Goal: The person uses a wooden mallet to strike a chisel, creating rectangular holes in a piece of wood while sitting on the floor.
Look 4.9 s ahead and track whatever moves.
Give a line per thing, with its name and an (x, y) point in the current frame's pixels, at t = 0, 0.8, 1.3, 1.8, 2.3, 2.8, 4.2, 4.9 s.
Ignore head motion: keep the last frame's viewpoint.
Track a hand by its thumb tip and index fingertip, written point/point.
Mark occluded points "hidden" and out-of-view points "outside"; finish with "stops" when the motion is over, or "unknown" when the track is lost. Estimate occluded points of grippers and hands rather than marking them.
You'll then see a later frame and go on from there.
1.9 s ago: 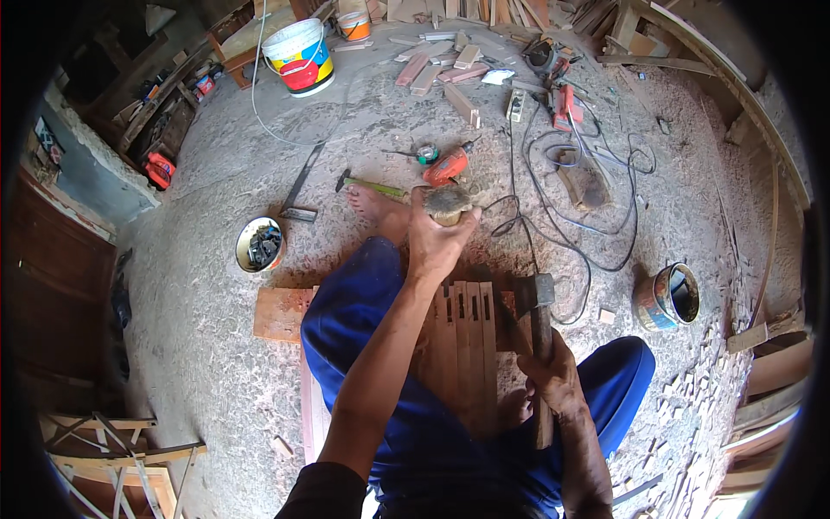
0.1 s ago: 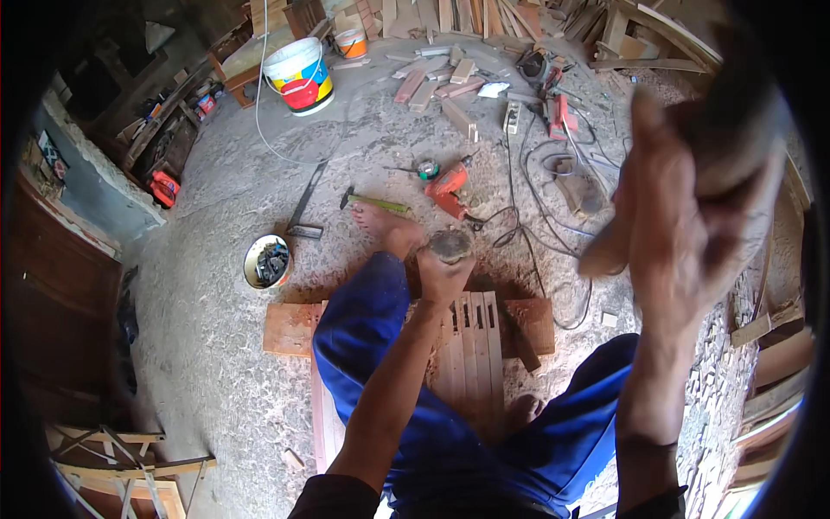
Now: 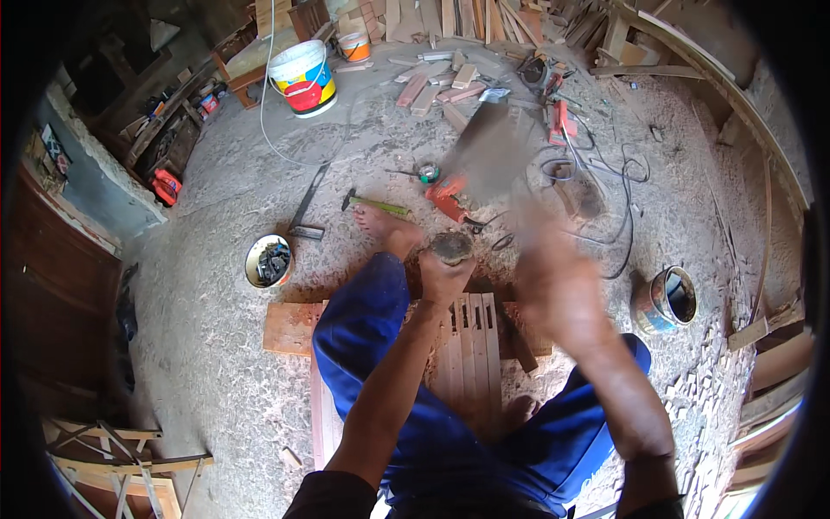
hatchet with wooden handle: (519, 208) (515, 317) (493, 265) (561, 315) (556, 321) (551, 319) (548, 322) (525, 305)
chisel with wide mushroomed handle: (451, 254) (468, 317) (449, 249) (465, 248) (446, 245) (436, 236) (455, 231) (460, 257)
left hand: (478, 260)/(473, 252) (480, 285)/(480, 279) (471, 228)/(467, 227) (484, 231)/(477, 231) (472, 233)/(468, 237) (456, 218)/(452, 221) (474, 218)/(469, 213) (480, 257)/(475, 247)
right hand: (543, 277)/(539, 229) (530, 344)/(529, 291) (521, 305)/(509, 260) (543, 344)/(551, 321) (539, 346)/(546, 319) (536, 345)/(542, 320) (531, 345)/(539, 314) (517, 335)/(531, 287)

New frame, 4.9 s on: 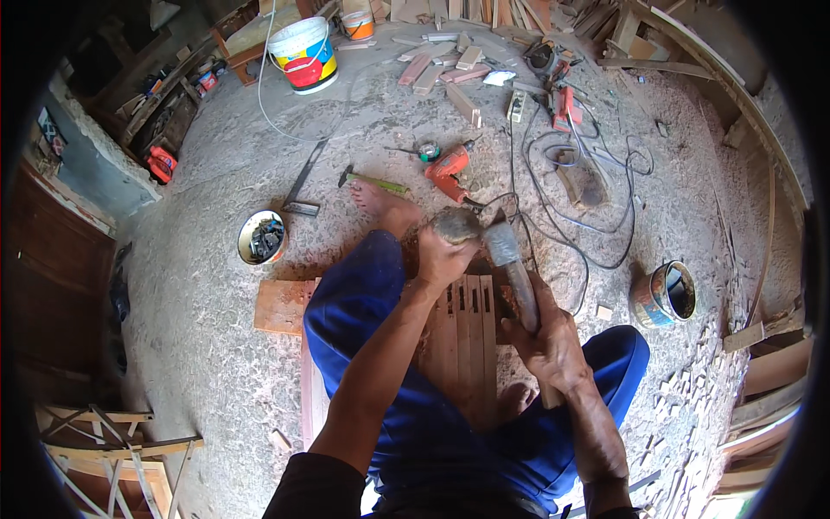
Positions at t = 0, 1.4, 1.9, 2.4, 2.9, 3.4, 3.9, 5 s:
hatchet with wooden handle: (521, 288) (485, 268) (494, 289) (514, 256) (591, 254) (479, 211) (478, 168) (468, 186)
chisel with wide mushroomed handle: (454, 236) (440, 255) (452, 290) (447, 260) (450, 260) (437, 229) (444, 224) (438, 234)
left hand: (475, 237)/(470, 226) (468, 241)/(460, 228) (473, 273)/(469, 249) (465, 266)/(466, 250) (472, 256)/(463, 246) (464, 212)/(460, 206) (462, 202)/(458, 197) (454, 211)/(452, 211)
right hand: (512, 319)/(528, 269) (511, 316)/(509, 241) (515, 333)/(511, 277) (538, 317)/(542, 269) (528, 301)/(551, 244) (505, 264)/(501, 214) (508, 214)/(492, 185) (495, 214)/(482, 194)

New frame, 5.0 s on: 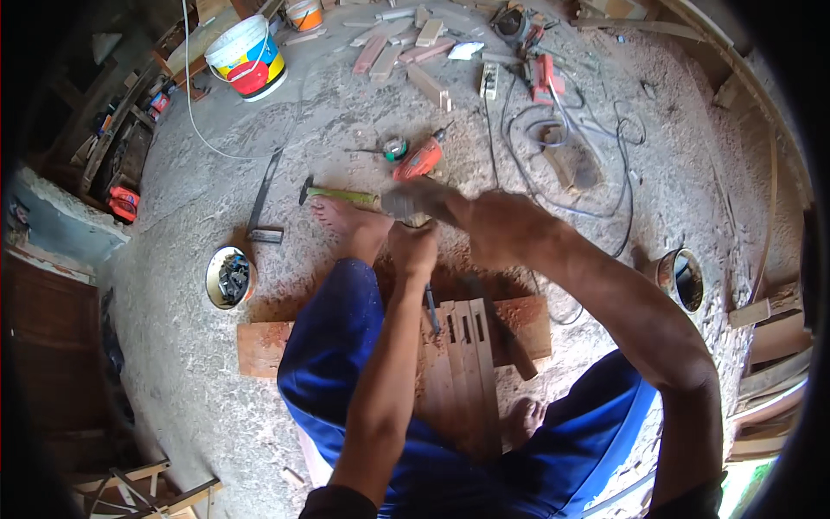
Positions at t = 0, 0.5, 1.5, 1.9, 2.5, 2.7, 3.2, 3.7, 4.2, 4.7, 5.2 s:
hatchet with wooden handle: (447, 208) (593, 277) (580, 250) (689, 332) (703, 289) (700, 290) (705, 332) (613, 318) (603, 317) (569, 340) (508, 336)
chisel with wide mushroomed handle: (419, 253) (429, 275) (416, 388) (564, 367) (556, 373) (553, 375) (547, 381) stops
chisel with slim wooden handle: (510, 341) (510, 341) (510, 341) (510, 341) (514, 316) (515, 304) (520, 262) (470, 290) (460, 279) (451, 282) (433, 295)
left hand: (435, 222)/(432, 222) (452, 264)/(443, 260) (456, 350)/(435, 324) (549, 383)/(553, 382) (569, 342)/(576, 334) (571, 331)/(579, 320) (529, 268)/(518, 230) (501, 285)/(484, 279) (487, 273)/(474, 264) (472, 280)/(462, 274) (459, 289)/(451, 278)
right hand: (486, 243)/(467, 215) (572, 310)/(579, 267) (560, 262)/(568, 256) (673, 350)/(685, 321) (703, 291)/(696, 268) (698, 293)/(692, 274) (691, 341)/(697, 319) (594, 337)/(598, 303) (586, 325)/(589, 299) (552, 368)/(572, 318) (538, 376)/(535, 308)

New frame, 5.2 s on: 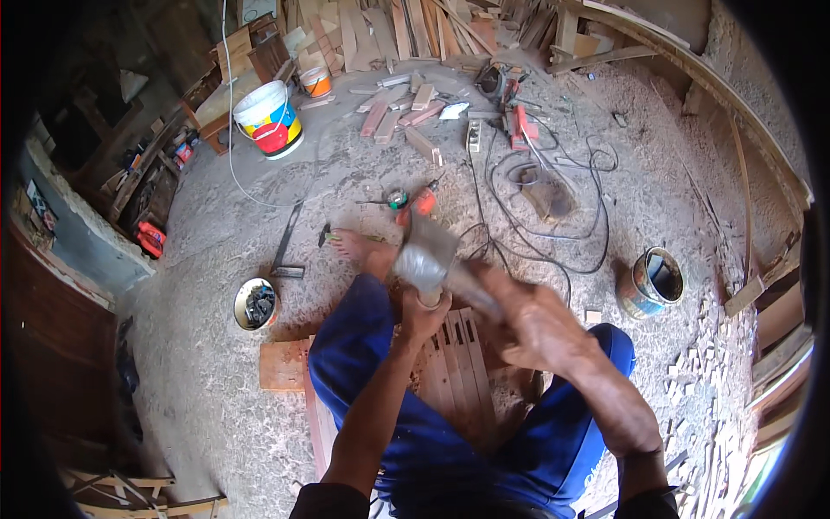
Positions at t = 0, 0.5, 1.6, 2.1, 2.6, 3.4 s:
hatchet with wooden handle: (467, 285) (492, 322) (501, 304) (509, 263) (536, 326) (541, 327)
chisel with slim wooden handle: (428, 298) (439, 311) (434, 301) (432, 305) (394, 278) (394, 298)
left hand: (449, 296)/(442, 287) (457, 304)/(449, 303) (457, 298)/(449, 294) (452, 301)/(444, 302) (428, 273)/(406, 263) (422, 282)/(412, 286)
right hand: (497, 320)/(479, 260) (497, 353)/(493, 313) (500, 337)/(497, 288) (497, 301)/(494, 245) (517, 352)/(519, 318) (524, 346)/(528, 315)

